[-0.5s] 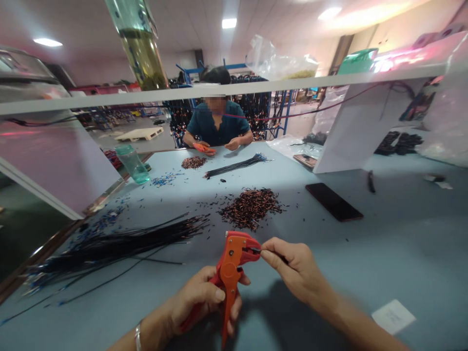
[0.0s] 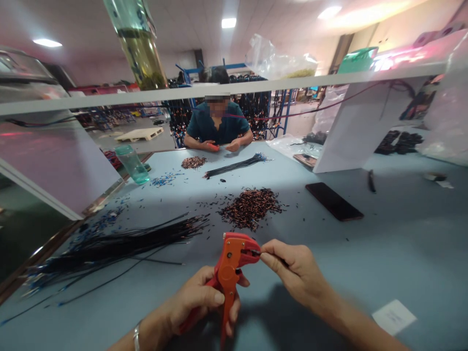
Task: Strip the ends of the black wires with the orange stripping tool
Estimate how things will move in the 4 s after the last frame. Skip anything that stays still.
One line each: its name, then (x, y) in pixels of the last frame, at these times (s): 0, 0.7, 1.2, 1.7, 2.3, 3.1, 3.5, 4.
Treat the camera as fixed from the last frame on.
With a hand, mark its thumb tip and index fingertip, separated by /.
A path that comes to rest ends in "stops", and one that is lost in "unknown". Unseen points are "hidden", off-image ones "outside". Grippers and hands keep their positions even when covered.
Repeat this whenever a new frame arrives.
orange and red wire stripping tool: (227, 274) (228, 275) (228, 274) (228, 274) (226, 269) (215, 256) (245, 294) (245, 290)
black wire: (270, 255) (271, 255) (272, 255) (272, 255) (273, 254) (262, 251) (254, 266) hidden
left hand: (225, 300)/(245, 286) (228, 301)/(243, 289) (230, 298)/(242, 291) (232, 295)/(241, 293) (228, 288)/(240, 288) (225, 275)/(230, 255) (231, 292)/(242, 268) (230, 293)/(242, 266)
right hand: (263, 253)/(261, 265) (264, 253)/(263, 267) (265, 253)/(262, 267) (264, 252)/(263, 269) (264, 253)/(259, 264) (261, 249)/(262, 259) (249, 269)/(256, 273) (253, 282)/(255, 286)

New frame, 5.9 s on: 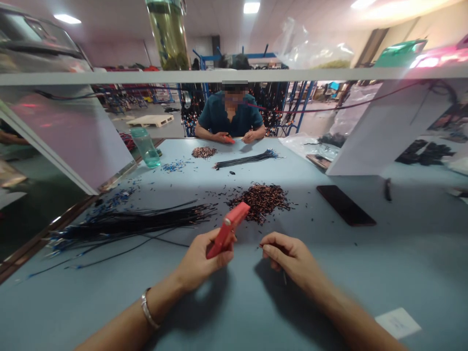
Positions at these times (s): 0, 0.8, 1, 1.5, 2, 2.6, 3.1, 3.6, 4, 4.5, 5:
orange and red wire stripping tool: (226, 234) (214, 228) (214, 228) (221, 236) (224, 244) (233, 266) stops
black wire: (272, 252) (271, 244) (269, 250) (270, 244) (270, 249) (280, 237) (281, 245) (280, 248) stops
left hand: (236, 254)/(235, 248) (219, 241)/(227, 237) (218, 241)/(227, 238) (224, 255)/(235, 250) (233, 266)/(236, 253) (239, 294)/(252, 279) (237, 292)/(256, 284) (237, 291)/(255, 283) (238, 296)/(257, 284) (240, 296)/(255, 290) (241, 293)/(253, 290)
right hand: (261, 246)/(260, 250) (269, 243)/(269, 249) (269, 246)/(269, 251) (268, 246)/(260, 247) (266, 241)/(268, 251) (278, 237)/(276, 244) (277, 243)/(274, 251) (276, 246)/(272, 255) (277, 247)/(271, 256) (278, 247)/(274, 259) (276, 248)/(274, 259)

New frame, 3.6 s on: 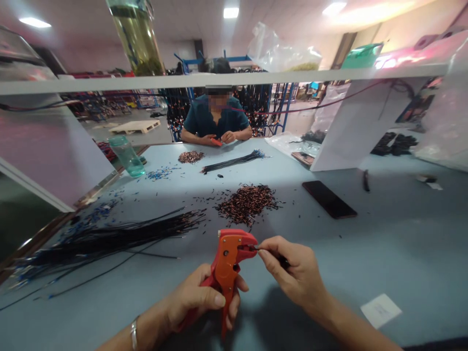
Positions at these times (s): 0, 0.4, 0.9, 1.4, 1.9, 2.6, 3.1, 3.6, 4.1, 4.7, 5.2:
orange and red wire stripping tool: (225, 271) (225, 275) (225, 277) (224, 274) (225, 274) (220, 270) (203, 250) (241, 292) (238, 286) (222, 265) (235, 282)
black wire: (268, 252) (270, 254) (271, 255) (270, 254) (271, 253) (268, 252) (265, 246) (254, 253) (256, 257) (259, 264) (278, 290)
left hand: (225, 303)/(245, 290) (226, 309)/(246, 291) (228, 308)/(245, 298) (229, 304)/(244, 299) (231, 301)/(238, 306) (224, 293)/(228, 300) (217, 268)/(221, 256) (226, 288)/(236, 271) (225, 288)/(234, 268) (235, 298)/(241, 278) (239, 299)/(244, 274)
right hand: (263, 250)/(260, 259) (264, 251)/(259, 261) (264, 252)/(261, 264) (263, 252)/(262, 264) (265, 251)/(263, 265) (262, 251)/(258, 261) (259, 246)/(257, 254) (251, 253)/(255, 258) (250, 277)/(254, 280) (254, 259)/(258, 270) (252, 268)/(255, 275)

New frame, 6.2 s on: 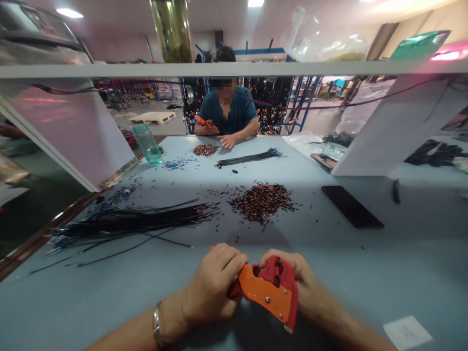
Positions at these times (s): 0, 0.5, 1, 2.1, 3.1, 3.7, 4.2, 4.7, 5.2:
orange and red wire stripping tool: (254, 287) (251, 279) (238, 247) (219, 235) (240, 264) (238, 266) (237, 265) (239, 262) (220, 242)
black wire: hidden hidden (269, 256) (278, 241) (284, 251) (285, 254) (285, 254) (284, 252) (285, 242)
left hand: (235, 283)/(249, 268) (232, 278)/(241, 276) (232, 261)/(237, 252) (220, 253)/(236, 248) (235, 295)/(257, 294) (239, 297)/(250, 299) (244, 295)/(239, 302) (246, 289)/(230, 296) (227, 267)/(231, 272)
right hand: (265, 278)/(270, 283) (256, 278)/(264, 280) (263, 251)/(263, 258) (275, 239)/(276, 248) (279, 249)/(274, 257) (278, 251)/(273, 257) (279, 252)/(274, 260) (279, 251)/(273, 258) (280, 243)/(277, 250)

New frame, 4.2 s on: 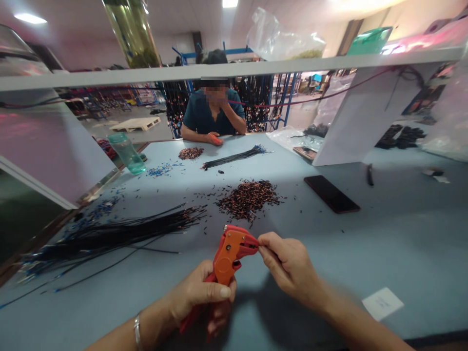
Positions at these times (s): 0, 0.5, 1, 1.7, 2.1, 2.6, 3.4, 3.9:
orange and red wire stripping tool: (224, 266) (225, 263) (204, 246) (212, 255) (233, 273) (237, 284) stops
black wire: (268, 249) (268, 247) (269, 237) (261, 245) (251, 244) hidden hidden hidden
left hand: (230, 295)/(227, 303) (231, 290)/(218, 299) (211, 270)/(217, 274) (219, 268)/(219, 259) (217, 277)/(227, 262) (219, 284)/(230, 269) (217, 283)/(228, 274) (218, 284)/(226, 281)
right hand: (262, 247)/(258, 256) (263, 247)/(258, 254) (264, 239)/(262, 246) (255, 245)/(253, 253) (246, 256)/(250, 264) (245, 277)/(251, 283) (243, 281)/(255, 288) (239, 284)/(253, 289)

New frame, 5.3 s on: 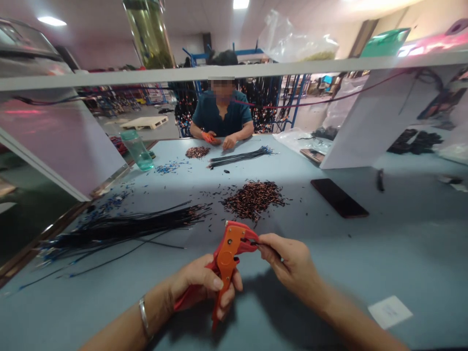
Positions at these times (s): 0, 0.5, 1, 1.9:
left hand: (220, 289)/(239, 289) (220, 291)/(239, 290) (224, 291)/(237, 293) (235, 288)/(231, 298)

